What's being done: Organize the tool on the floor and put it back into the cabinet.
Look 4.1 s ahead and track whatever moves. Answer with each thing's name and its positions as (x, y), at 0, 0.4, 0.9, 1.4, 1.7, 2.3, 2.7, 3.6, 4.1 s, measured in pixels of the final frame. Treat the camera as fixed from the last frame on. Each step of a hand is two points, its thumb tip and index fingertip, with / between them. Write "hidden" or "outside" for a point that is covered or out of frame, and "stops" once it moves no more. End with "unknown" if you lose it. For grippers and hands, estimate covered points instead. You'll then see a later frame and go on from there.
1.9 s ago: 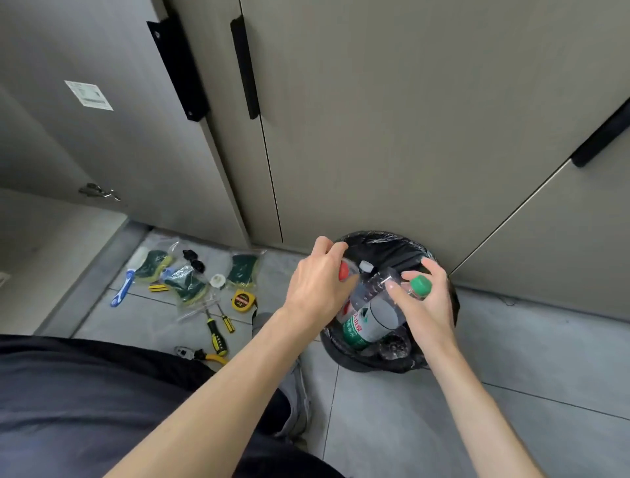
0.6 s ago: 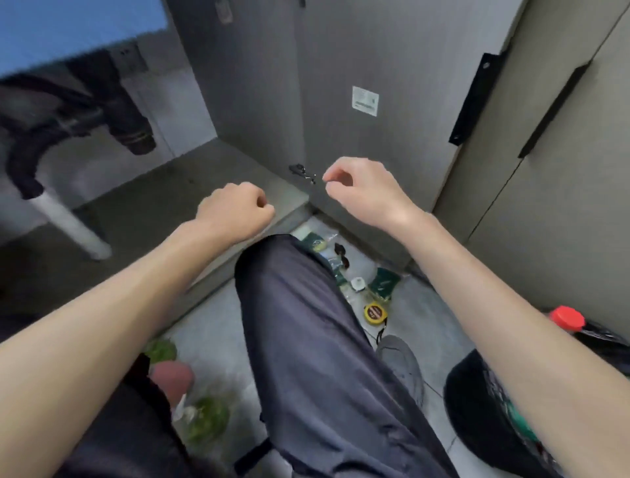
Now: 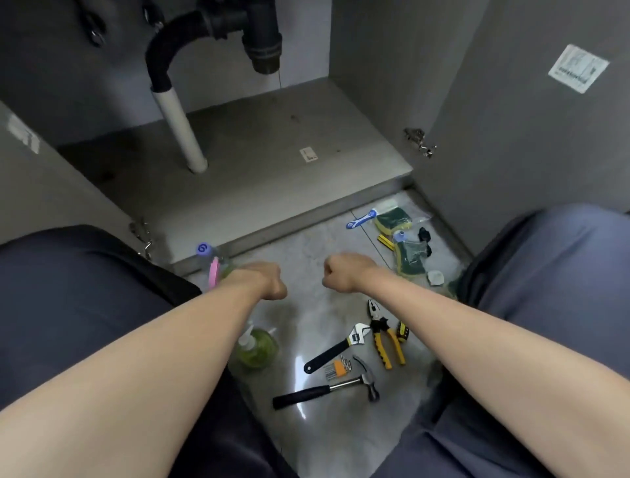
green pump bottle: (256, 348) (256, 348) (278, 343) (286, 277) (281, 270) (271, 266) (250, 254) (246, 251) (256, 256)
pink spray bottle: (215, 274) (215, 274) (215, 274) (215, 274) (215, 274) (238, 295) (243, 295) (292, 255) (292, 255)
left hand: (277, 290)/(268, 290) (262, 339)/(261, 321) (273, 320)/(274, 313) (276, 269)/(275, 266) (276, 251)/(267, 243) (221, 288)/(213, 287) (231, 291)/(225, 291) (280, 252)/(280, 252) (243, 225)/(231, 228)
right hand: (327, 278)/(330, 277) (367, 337)/(372, 338) (370, 344)/(369, 349) (333, 306)/(330, 306) (303, 267)/(302, 262) (264, 254)/(260, 250) (250, 243)/(242, 241) (319, 265)/(315, 252) (281, 222)/(314, 214)

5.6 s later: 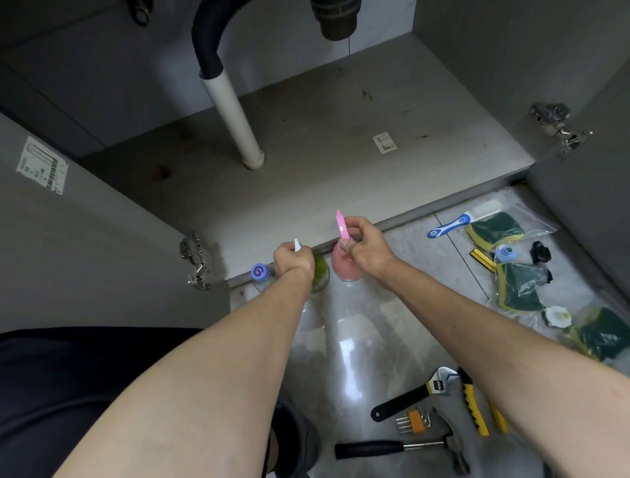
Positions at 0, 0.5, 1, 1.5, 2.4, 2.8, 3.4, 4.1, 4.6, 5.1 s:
green pump bottle: (317, 273) (303, 265) (311, 272) stops
claw hammer with black handle: (405, 446) (405, 446) (405, 446) (412, 451) (314, 351) (318, 357) (315, 359) (315, 358) (314, 351) (314, 351)
adjustable wrench: (414, 396) (414, 396) (414, 396) (414, 396) (417, 393) (408, 364) (364, 370) (340, 357) stops
yellow-handled pliers: (475, 397) (475, 397) (475, 397) (475, 397) (475, 397) (475, 397) (475, 397) (475, 397) (475, 397) (487, 384)
hex key set in orange holder: (415, 421) (415, 421) (415, 421) (415, 421) (415, 421) (415, 421) (415, 421) (415, 421) (415, 421) (437, 424)
left hand: (303, 247)/(301, 243) (302, 256)/(290, 259) (398, 426)/(394, 420) (410, 461)/(402, 448) (326, 353)/(323, 361) (329, 367)/(323, 369) (321, 377)/(319, 374) (315, 386)/(315, 374) (373, 368)/(379, 370) (432, 434)/(426, 409)
right hand: (345, 244)/(345, 225) (398, 278)/(397, 278) (479, 416)/(481, 424) (480, 421)/(478, 428) (414, 381)/(426, 401) (403, 368)/(407, 369) (375, 391)/(372, 398) (347, 368)/(347, 374) (458, 395)/(456, 390) (485, 417)/(499, 418)

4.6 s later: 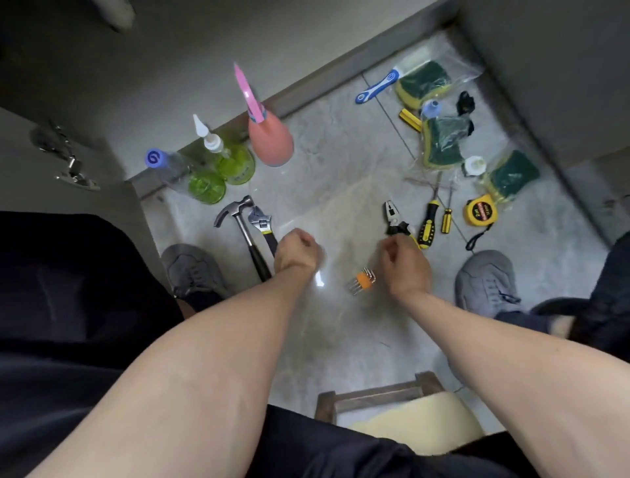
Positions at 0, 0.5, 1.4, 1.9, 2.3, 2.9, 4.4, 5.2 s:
yellow-handled pliers: (397, 225) (404, 233) (403, 236) (395, 232) (316, 220) (298, 233) (305, 240) (305, 240)
hex key set in orange holder: (363, 281) (370, 277) (367, 263) (331, 259) (257, 254) (266, 243) (336, 184) (374, 178)
yellow tape measure: (480, 210) (480, 210) (480, 210) (480, 210) (480, 210) (480, 210) (480, 210) (433, 219)
left hand: (308, 243)/(314, 244) (366, 287)/(361, 269) (363, 274)/(357, 262) (334, 263)/(330, 263) (261, 252)/(259, 257) (272, 242)/(267, 248) (333, 187)/(331, 185) (368, 177)/(370, 173)
right hand: (386, 250)/(385, 247) (409, 263)/(421, 262) (399, 271)/(418, 262) (379, 260)/(405, 256) (315, 252)/(338, 236) (304, 257)/(323, 243) (381, 220)/(382, 226) (421, 216)/(442, 211)

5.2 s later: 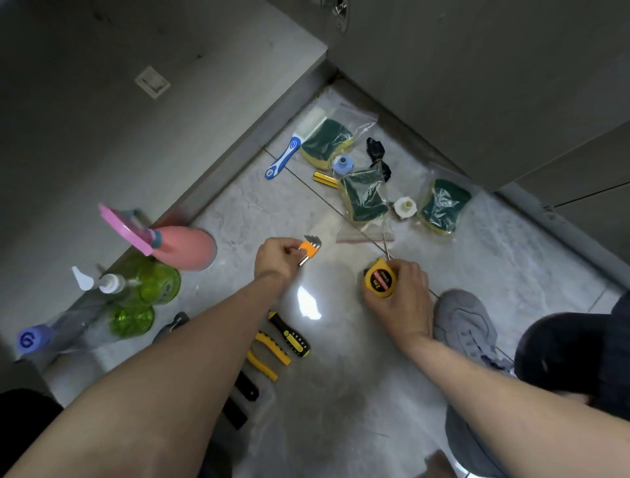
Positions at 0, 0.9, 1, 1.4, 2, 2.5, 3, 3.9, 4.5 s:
small yellow screwdriver: (387, 252) (388, 260) (391, 271) (387, 274) (393, 269) (339, 290) (317, 311) (317, 307) (318, 304)
long yellow screwdriver: (326, 179) (326, 179) (326, 182) (329, 193) (290, 301) (314, 321) stops
yellow tape measure: (380, 279) (349, 280) stops
left hand: (302, 250)/(303, 245) (318, 203)/(330, 185) (325, 197)/(343, 174) (324, 195)/(326, 186) (303, 310)/(294, 317) (296, 329)/(301, 334) (274, 297)/(289, 286) (267, 290)/(274, 279) (257, 287)/(269, 281)
right hand: (366, 281)/(386, 267) (396, 270)/(406, 265) (393, 273)/(403, 265) (389, 282)/(392, 276) (391, 277)/(394, 272) (342, 304)/(346, 304) (332, 322)/(334, 324) (366, 250)/(364, 253) (333, 316)/(334, 320)

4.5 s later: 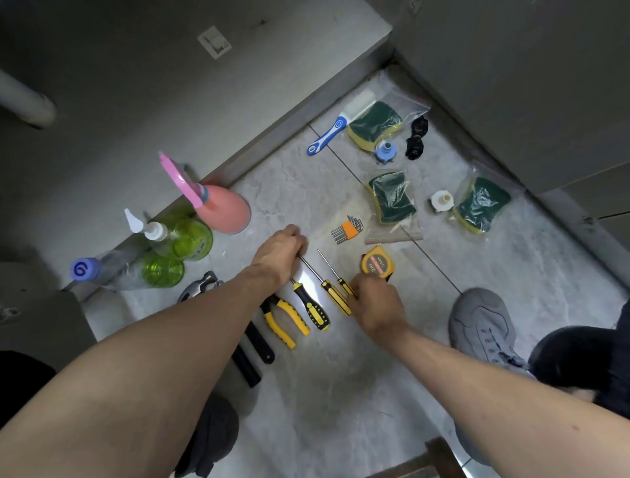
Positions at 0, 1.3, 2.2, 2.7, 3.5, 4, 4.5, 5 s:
bagged green and yellow sponge: (392, 197) (387, 199) (285, 190) (287, 187) (313, 184) (303, 183) (280, 182) (272, 182)
bagged green and yellow sponge: (482, 204) (482, 203) (340, 169) (330, 168) (369, 185) (349, 170) (313, 162) (317, 160)
bagged green and yellow sponge: (374, 125) (374, 125) (374, 125) (374, 125) (374, 125) (374, 125) (374, 125) (387, 123)
left hand: (286, 258)/(299, 254) (402, 197)/(385, 177) (281, 199)/(267, 177) (305, 183)/(283, 173) (300, 203)/(312, 164) (303, 198)/(302, 171) (288, 199)/(290, 168) (318, 191)/(320, 164)
right hand: (357, 296)/(358, 299) (463, 207)/(475, 227) (353, 180)/(351, 181) (324, 125)/(329, 128) (339, 190)/(348, 163) (345, 140)/(345, 134) (331, 118)/(329, 109) (397, 122)/(425, 135)

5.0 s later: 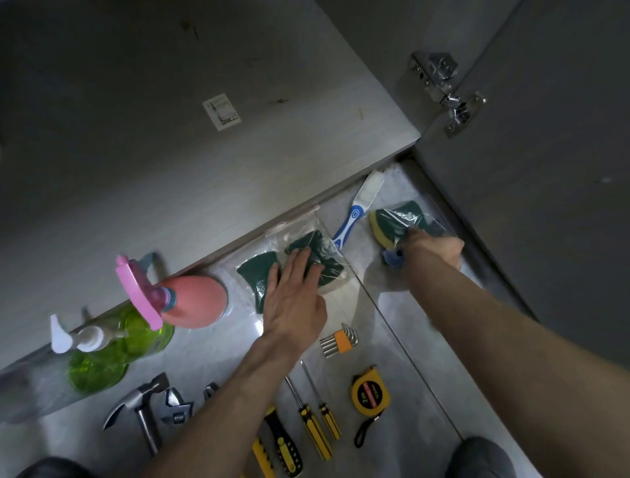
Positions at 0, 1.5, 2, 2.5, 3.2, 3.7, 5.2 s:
bagged green and yellow sponge: (399, 224) (308, 263) stops
blue plastic fitting: (393, 257) (402, 262) (401, 295) (404, 311) (404, 311) (404, 311) hidden
white plastic fitting: hidden (446, 319) (433, 338) (425, 357) (425, 357) (425, 357) hidden
small black plastic bundle: (427, 248) (427, 248) (427, 248) (427, 248) (451, 310) (446, 319) hidden
blue and white brush: (356, 211) (356, 211) (356, 211) (356, 211) (381, 233) (380, 238) (380, 238)
left hand: (313, 294)/(319, 260) (404, 239)/(403, 226) (404, 305)/(401, 289) (407, 264)/(395, 251) (385, 240)/(362, 214) (367, 244)/(365, 233) (31, 316)/(24, 309)
right hand: (410, 226)/(438, 243) (431, 322)/(452, 309) (422, 338)/(435, 322) (452, 291)/(447, 292) (449, 328)/(455, 323) (465, 321)/(478, 326) (137, 291)/(166, 263)

